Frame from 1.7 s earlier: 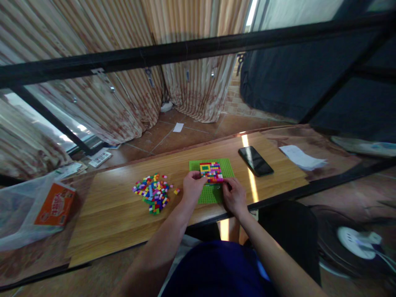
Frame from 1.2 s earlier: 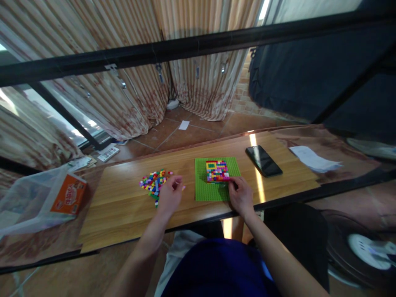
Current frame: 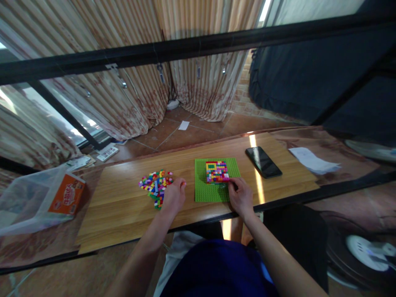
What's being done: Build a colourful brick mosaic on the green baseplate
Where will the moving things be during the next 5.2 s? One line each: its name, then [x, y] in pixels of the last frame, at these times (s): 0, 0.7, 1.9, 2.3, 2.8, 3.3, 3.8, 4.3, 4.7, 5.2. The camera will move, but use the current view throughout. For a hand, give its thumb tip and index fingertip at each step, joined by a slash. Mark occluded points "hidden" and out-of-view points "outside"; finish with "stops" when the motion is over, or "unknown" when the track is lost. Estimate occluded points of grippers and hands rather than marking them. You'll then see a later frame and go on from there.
left hand: [183, 184]/[186, 185] [183, 183]/[187, 183] [198, 198]/[199, 197] [203, 207]/[203, 204] [200, 204]/[202, 204] [194, 200]/[195, 201] stops
right hand: [231, 182]/[226, 182] [231, 182]/[226, 182] [206, 198]/[203, 194] [206, 205]/[203, 203] [212, 197]/[211, 197] [213, 180]/[213, 179] [215, 179]/[215, 178] stops

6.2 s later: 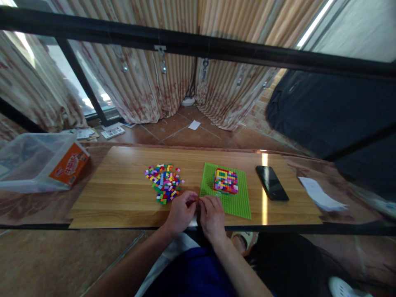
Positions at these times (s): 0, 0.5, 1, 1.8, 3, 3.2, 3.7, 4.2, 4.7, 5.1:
small orange brick: [199, 199] [218, 185] [219, 184] [219, 184] hidden hidden hidden hidden hidden hidden
small yellow brick: hidden [199, 201] [199, 199] [199, 199] [217, 183] [215, 183] [219, 183] [220, 183] hidden hidden
left hand: [195, 203]/[198, 199] [197, 202]/[199, 199] [197, 202]/[200, 200] [197, 200]/[201, 199] [217, 186]/[218, 186] [214, 185]/[216, 185] [218, 185]/[219, 185] [218, 185]/[220, 186] [202, 188]/[206, 185] [168, 191]/[172, 189]
right hand: [202, 203]/[196, 199] [220, 187]/[217, 187] [221, 183]/[219, 185] [221, 188]/[217, 186] [245, 207]/[240, 202] stops

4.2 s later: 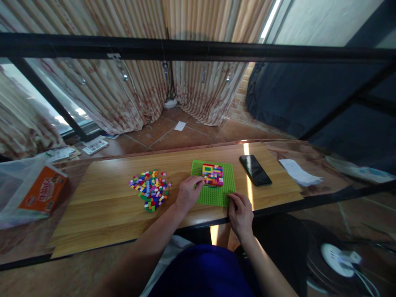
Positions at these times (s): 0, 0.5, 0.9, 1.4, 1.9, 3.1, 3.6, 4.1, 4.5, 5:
left hand: [204, 183]/[206, 183] [188, 189]/[192, 184] [155, 198]/[159, 195] [167, 197]/[168, 198] [197, 184]/[201, 183] [206, 180]/[207, 181] [205, 179]/[204, 175] [200, 189]/[202, 183] [202, 188]/[202, 173] [210, 182]/[203, 171]
right hand: [232, 200]/[228, 196] [232, 200]/[228, 196] [232, 201]/[229, 197] [232, 200]/[228, 197] [232, 200]/[228, 195] [232, 200]/[227, 195] [232, 200]/[227, 196] [231, 201]/[226, 196] [212, 220]/[207, 215] [232, 172]/[228, 169]

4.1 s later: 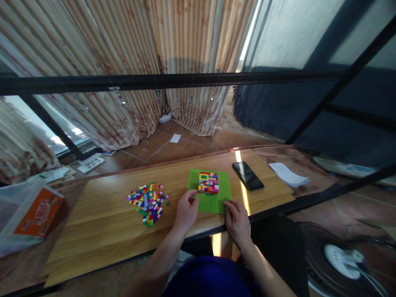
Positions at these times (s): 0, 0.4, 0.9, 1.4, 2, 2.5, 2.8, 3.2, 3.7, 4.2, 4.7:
green baseplate with brick mosaic: [209, 191] [210, 193] [209, 197] [201, 200] [200, 199] [200, 197] [200, 201] [199, 201] [200, 203] [196, 205] [196, 201]
left hand: [197, 199]/[198, 193] [199, 197]/[198, 183] [206, 191]/[199, 181] [185, 179]/[189, 176] [194, 175]/[195, 168] [196, 174]/[196, 168] [182, 173]/[186, 168] [161, 199]/[163, 195] [155, 229]/[141, 209] [148, 216]/[135, 199] [140, 223]/[134, 201]
right hand: [228, 209]/[222, 204] [210, 229]/[205, 224] [225, 179]/[222, 177] [218, 181]/[211, 179] [213, 174]/[205, 168] [209, 173]/[203, 167] [211, 165]/[205, 161] [181, 187]/[186, 175] [184, 188]/[186, 179] [176, 188]/[175, 184] [147, 208]/[146, 195]

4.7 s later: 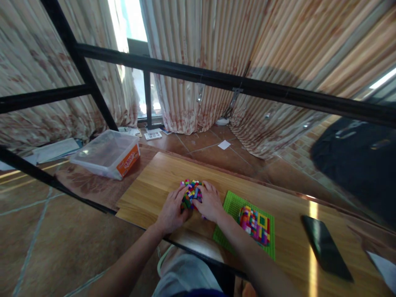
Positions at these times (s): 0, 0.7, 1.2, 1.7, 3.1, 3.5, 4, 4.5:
light blue brick: hidden hidden hidden [247, 206] [261, 209] [263, 214] [261, 212] [260, 210]
left hand: [185, 210]/[189, 189] [186, 208]/[190, 191] [185, 205]/[189, 190] [187, 203]/[188, 189] [261, 212]/[260, 214] [260, 212]/[260, 214] [260, 212]/[261, 214] [258, 209]/[255, 210]
right hand: [194, 201]/[196, 188] [194, 200]/[197, 190] [191, 198]/[189, 193] [251, 211]/[246, 205] [266, 214]/[263, 206] [275, 217]/[264, 215] [273, 216]/[263, 215] [314, 235]/[338, 245]

